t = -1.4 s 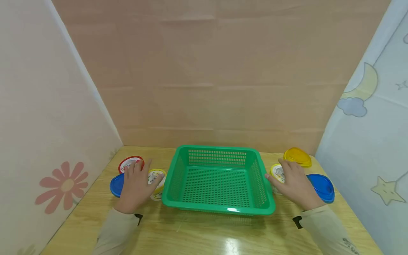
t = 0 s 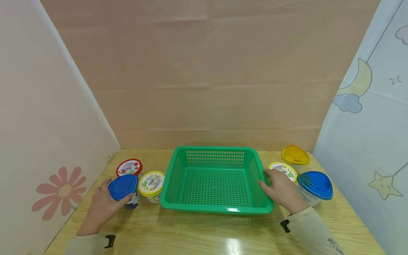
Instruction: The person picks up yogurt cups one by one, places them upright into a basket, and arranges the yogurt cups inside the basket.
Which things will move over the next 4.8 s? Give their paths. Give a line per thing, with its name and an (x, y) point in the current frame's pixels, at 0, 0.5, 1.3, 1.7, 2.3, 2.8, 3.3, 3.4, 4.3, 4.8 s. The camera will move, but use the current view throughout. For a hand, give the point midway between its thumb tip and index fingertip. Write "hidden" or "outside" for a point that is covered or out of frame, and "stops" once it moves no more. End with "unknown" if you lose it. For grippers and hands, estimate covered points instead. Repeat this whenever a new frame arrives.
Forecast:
blue-lidded yogurt cup: (126, 191) (125, 190) (126, 178) (131, 166) (156, 151) (177, 147) (190, 150) (190, 152) (191, 160) (191, 162)
left hand: (121, 189) (121, 189) (122, 176) (127, 164) (153, 149) (175, 145) (188, 149) (189, 151) (191, 158) (191, 158)

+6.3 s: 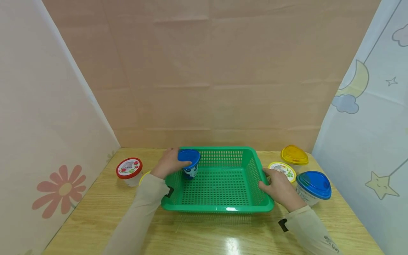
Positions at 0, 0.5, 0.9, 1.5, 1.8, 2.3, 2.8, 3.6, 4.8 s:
yellow-rimmed koala yogurt cup: (145, 182) (145, 182) (145, 182) (155, 184) (155, 184) (155, 183) (153, 183) (151, 176) (159, 163)
left hand: (186, 155) (163, 165) (155, 178) (155, 183) (155, 183) (155, 184) (153, 183) (148, 176) (157, 161)

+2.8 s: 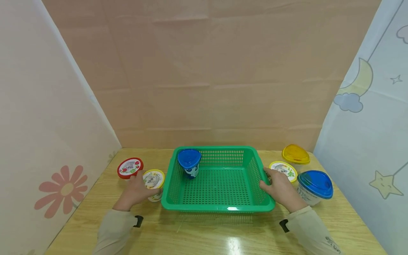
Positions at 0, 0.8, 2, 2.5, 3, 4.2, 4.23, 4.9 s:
yellow-rimmed koala yogurt cup: (153, 183) (150, 176) (157, 163) (172, 165) (182, 169) (185, 179) (185, 179) (187, 183)
left hand: (154, 183) (148, 176) (158, 161) (174, 162) (183, 167) (187, 179) (187, 179) (190, 183)

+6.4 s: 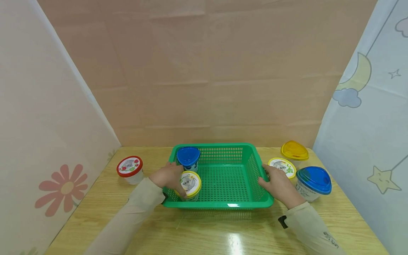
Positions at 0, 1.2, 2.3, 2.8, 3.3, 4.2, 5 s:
left hand: (188, 188) (188, 184) (188, 183) (188, 182) (171, 168) (130, 170) (130, 171)

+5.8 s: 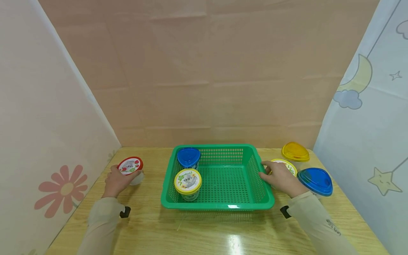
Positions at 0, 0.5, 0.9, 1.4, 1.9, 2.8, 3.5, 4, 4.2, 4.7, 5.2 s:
red-rimmed koala yogurt cup: (132, 170) (132, 170) (132, 171) (134, 170) (136, 169) (146, 158) (159, 149) (170, 146) (175, 145) (193, 145) (207, 150)
left hand: (128, 171) (128, 169) (128, 169) (130, 170) (133, 168) (144, 156) (158, 147) (170, 145) (176, 144) (196, 144) (210, 149)

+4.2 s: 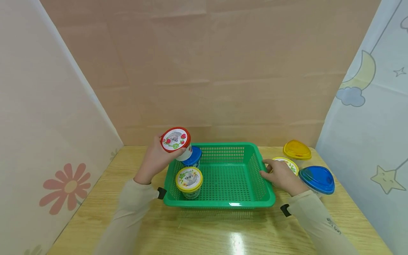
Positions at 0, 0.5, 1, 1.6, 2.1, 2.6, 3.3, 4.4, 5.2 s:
red-rimmed koala yogurt cup: (177, 143) (195, 143) (209, 148) (214, 156) (216, 161) (216, 163) (212, 164) stops
left hand: (177, 142) (197, 142) (211, 147) (216, 155) (218, 161) (219, 164) (217, 168) (220, 162) (187, 151)

